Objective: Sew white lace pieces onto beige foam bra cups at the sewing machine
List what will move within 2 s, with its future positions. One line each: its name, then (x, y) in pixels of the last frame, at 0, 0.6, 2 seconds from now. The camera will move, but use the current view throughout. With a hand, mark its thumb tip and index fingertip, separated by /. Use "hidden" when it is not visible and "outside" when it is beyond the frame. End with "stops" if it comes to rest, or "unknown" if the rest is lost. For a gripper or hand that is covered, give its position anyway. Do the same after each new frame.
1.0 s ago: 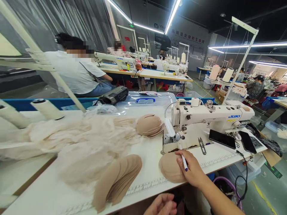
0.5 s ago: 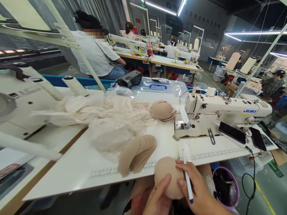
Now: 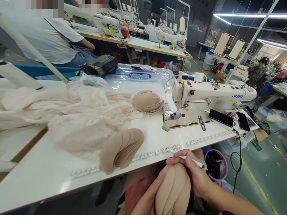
stack of beige foam bra cups: (173, 190) (175, 187) (182, 190)
white marking pen with purple end: (188, 159) (197, 156) (198, 162)
left hand: (164, 171)/(169, 160) (167, 164)/(178, 152) (168, 168)/(178, 160)
right hand: (188, 157)/(177, 157) (191, 151)/(184, 150) (197, 159)/(189, 155)

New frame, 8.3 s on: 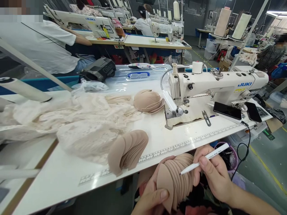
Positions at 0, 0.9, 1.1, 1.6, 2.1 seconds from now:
white marking pen with purple end: (204, 159) (200, 162) (199, 163) (202, 161) (199, 164)
left hand: (168, 193)/(171, 160) (167, 188)/(172, 158) (169, 188)/(172, 157) stops
right hand: (201, 158)/(194, 165) (195, 163)/(190, 169) (193, 165)/(188, 171) (196, 163)/(191, 168) (193, 166)/(189, 172)

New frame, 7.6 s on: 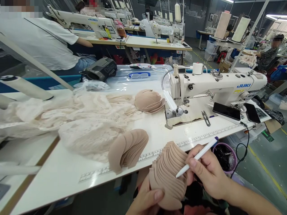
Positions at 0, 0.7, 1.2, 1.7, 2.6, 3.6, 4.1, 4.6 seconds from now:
stack of beige foam bra cups: (169, 176) (169, 177) (170, 176) (170, 176) (171, 174) (95, 94) (116, 82) (116, 85)
white marking pen with purple end: (197, 157) (195, 158) (197, 159) (195, 161) (194, 163) (197, 132) hidden hidden
left hand: (161, 190)/(170, 155) (162, 191)/(171, 157) (163, 191)/(173, 158) (165, 192)/(176, 158) (166, 188)/(173, 160) (101, 87)/(98, 79) (112, 71)/(107, 69) (113, 105)/(109, 94)
right hand: (190, 160)/(187, 168) (189, 160)/(188, 168) (190, 161)/(188, 168) (188, 164)/(186, 172) (186, 169)/(184, 176) (192, 132)/(190, 139) unknown

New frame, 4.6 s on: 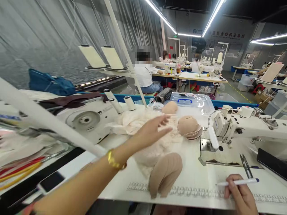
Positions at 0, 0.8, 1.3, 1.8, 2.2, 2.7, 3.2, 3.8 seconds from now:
stack of beige foam bra cups: (165, 173) (193, 175) (199, 186) outside outside outside outside outside
white marking pen with purple end: hidden (208, 180) (216, 184) (225, 214) (235, 214) outside outside outside
left hand: (171, 127)/(170, 117) (182, 188)/(189, 162) (191, 185)/(197, 166) (195, 207)/(197, 179) unknown

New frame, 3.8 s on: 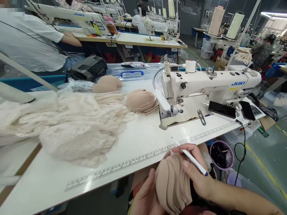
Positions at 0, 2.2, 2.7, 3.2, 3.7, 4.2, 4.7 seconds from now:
stack of beige foam bra cups: (173, 183) hidden hidden (164, 177) stops
white marking pen with purple end: (191, 158) (195, 153) (196, 152) (195, 154) (193, 155) (190, 158) (191, 157)
right hand: (186, 164)/(182, 150) (192, 152)/(189, 157) (192, 153)/(189, 158) (191, 155)/(186, 160) (187, 158)/(184, 163) (186, 159)/(181, 164) (186, 159)/(181, 164)

